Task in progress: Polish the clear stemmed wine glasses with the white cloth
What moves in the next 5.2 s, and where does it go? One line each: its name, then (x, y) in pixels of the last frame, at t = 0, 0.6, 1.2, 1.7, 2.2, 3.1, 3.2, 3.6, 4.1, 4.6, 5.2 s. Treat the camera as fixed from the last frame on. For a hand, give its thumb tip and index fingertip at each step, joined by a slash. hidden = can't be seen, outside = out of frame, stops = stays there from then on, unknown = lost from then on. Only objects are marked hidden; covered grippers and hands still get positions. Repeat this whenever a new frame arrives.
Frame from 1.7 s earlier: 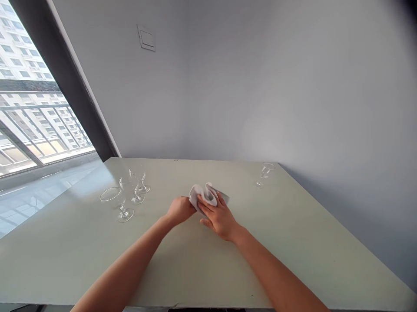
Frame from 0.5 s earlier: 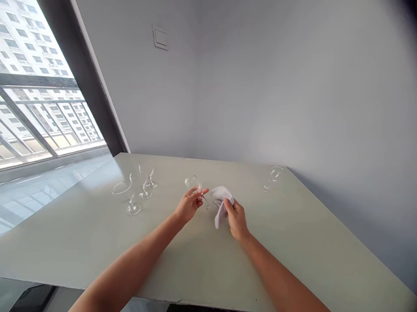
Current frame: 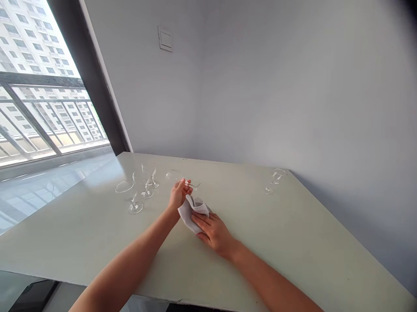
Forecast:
white cloth: (193, 213) (200, 227) (200, 227) (200, 227) (200, 227) (213, 209) (218, 204) (212, 213) (222, 227) (220, 228) (209, 208)
clear stemmed wine glass: (180, 182) (208, 191) (260, 177) (267, 179) stops
clear stemmed wine glass: (130, 195) (130, 195) (130, 195) (130, 195) (130, 195) (166, 188) (186, 185) (211, 203) (215, 213) (216, 211) (208, 211)
left hand: (184, 178)/(187, 181) (212, 203)/(206, 186) (208, 203)/(209, 194) (205, 202)/(207, 194) (192, 199)/(193, 192) (170, 196)/(168, 194) (184, 193)/(183, 190) (204, 204)/(206, 203) (212, 215)/(208, 223) (216, 218)/(207, 220) (206, 215)/(204, 216)
right hand: (199, 233)/(192, 217) (214, 198)/(212, 199) (254, 185)/(255, 191) (261, 185)/(261, 187) (264, 196)/(266, 194) (222, 193)/(219, 197) (226, 190)/(219, 189) (210, 215)/(209, 216) (225, 227)/(224, 227) (220, 224)/(215, 218) (211, 220)/(204, 210)

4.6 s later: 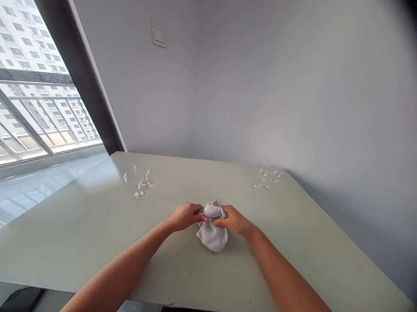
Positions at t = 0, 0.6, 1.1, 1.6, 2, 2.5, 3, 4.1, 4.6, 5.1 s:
white cloth: (213, 228) (202, 208) (214, 207) (212, 227) (210, 230) (209, 216) (208, 209) (199, 219) (193, 245) (193, 245)
clear stemmed wine glass: (210, 211) (202, 211) (211, 202) (214, 199) (201, 203) (201, 201) (193, 199) (187, 199) (189, 193) (233, 182)
left hand: (210, 218)/(201, 220) (200, 215)/(199, 216) (209, 210)/(208, 203) (206, 216)/(212, 199) (206, 208)/(210, 198) (210, 213)/(201, 193) (204, 203)/(196, 190) (198, 198)/(188, 188) (198, 199)/(189, 189) (205, 210)/(201, 194)
right hand: (214, 224)/(209, 218) (205, 221)/(197, 211) (225, 197)/(211, 199) (210, 207)/(205, 208) (204, 220)/(204, 220) (206, 211)/(202, 210) (208, 216)/(212, 217) (206, 214)/(206, 213) (212, 204)/(212, 208) (228, 191)/(227, 193)

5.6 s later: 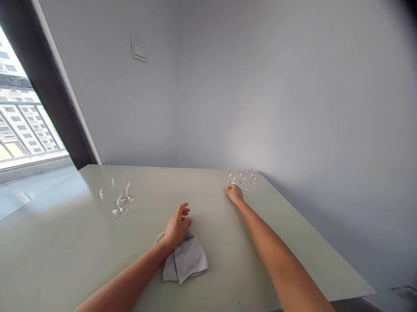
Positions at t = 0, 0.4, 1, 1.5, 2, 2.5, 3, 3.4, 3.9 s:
white cloth: (185, 258) (185, 258) (182, 249) (203, 215) (190, 228) (197, 229) (206, 225) (203, 210) (194, 212)
clear stemmed wine glass: (113, 198) (113, 198) (111, 199) (170, 192) (191, 217) (193, 222) (199, 222) (192, 209) (196, 219)
left hand: (189, 219)/(189, 206) (160, 199)/(156, 194) (126, 201)/(109, 198) (169, 201)/(165, 192) (187, 222)/(191, 208) (190, 229)/(189, 230) (196, 227)/(190, 237) (187, 215)/(184, 211) (194, 228)/(194, 220)
right hand: (229, 188)/(228, 190) (205, 209)/(208, 218) (188, 230)/(194, 229) (212, 205)/(213, 205) (189, 228)/(188, 229) (200, 236)/(201, 235) (204, 234)/(201, 230) (211, 200)/(205, 206) (202, 208)/(198, 214)

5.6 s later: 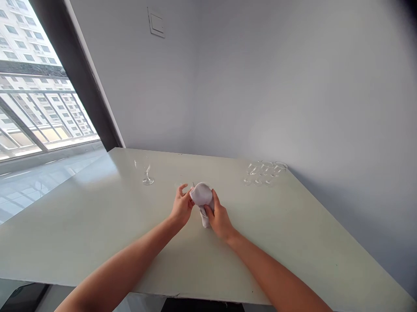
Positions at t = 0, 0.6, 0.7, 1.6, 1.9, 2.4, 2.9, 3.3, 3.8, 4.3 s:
white cloth: (203, 200) (201, 232) (201, 232) (201, 232) (201, 232) (195, 226) (223, 197) (208, 217) (214, 218) (212, 215)
clear stemmed wine glass: (192, 191) (195, 194) (204, 198) (239, 172) stops
clear stemmed wine glass: (144, 172) (144, 172) (144, 172) (144, 172) (144, 172) (144, 171) (193, 181) (205, 200) (209, 203) (210, 199)
left hand: (193, 189)/(189, 185) (204, 198)/(197, 186) unknown
right hand: (207, 206)/(207, 193) (206, 202)/(206, 199) (209, 201)/(208, 201) (235, 179)/(237, 181) (203, 204)/(208, 209) (204, 208)/(206, 217) (230, 195)/(225, 193) (205, 214)/(203, 210) (216, 212)/(213, 212) (215, 203)/(209, 202)

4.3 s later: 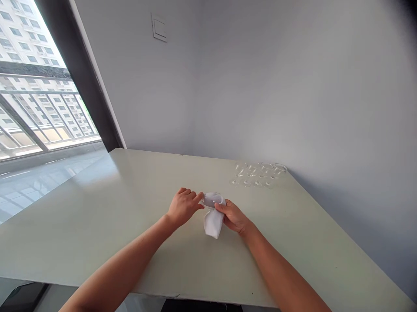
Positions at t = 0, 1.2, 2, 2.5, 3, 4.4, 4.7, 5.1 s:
white cloth: (214, 216) (216, 203) (213, 204) (205, 213) (197, 205) (195, 228) stops
clear stemmed wine glass: (210, 200) (214, 208) (216, 190) (201, 196) hidden (200, 189) (226, 176) (228, 174)
left hand: (206, 207)/(204, 199) (205, 211)/(209, 200) (210, 211)/(209, 191) (206, 202)/(205, 193) unknown
right hand: (216, 204)/(210, 203) (218, 194)/(215, 199) (210, 200)/(207, 198) (210, 200)/(207, 208) (204, 217)/(200, 210) (204, 195)/(203, 196) (222, 183)/(221, 187) (225, 182)/(225, 183)

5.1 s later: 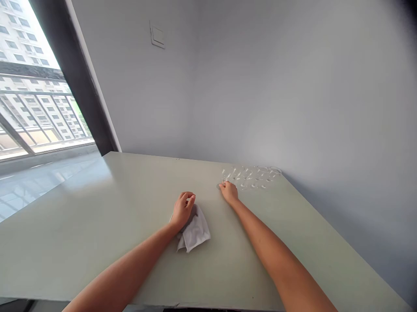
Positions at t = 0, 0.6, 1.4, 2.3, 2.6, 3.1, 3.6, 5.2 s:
white cloth: (195, 231) (202, 225) (202, 219) (146, 180) (104, 192) (89, 215) (197, 252) (197, 249)
left hand: (194, 197)/(197, 198) (192, 205)/(199, 202) (209, 222)/(203, 204) (153, 177)/(146, 171) (111, 188)/(102, 183) (99, 212)/(91, 202) (190, 235)/(193, 211) (227, 188)/(225, 182)
right hand: (222, 186)/(222, 187) (213, 215)/(213, 215) (190, 263)/(189, 261) (197, 246)/(191, 248) (197, 245)/(192, 248) (195, 243)/(189, 246) (199, 218)/(190, 214) (185, 276)/(174, 251)

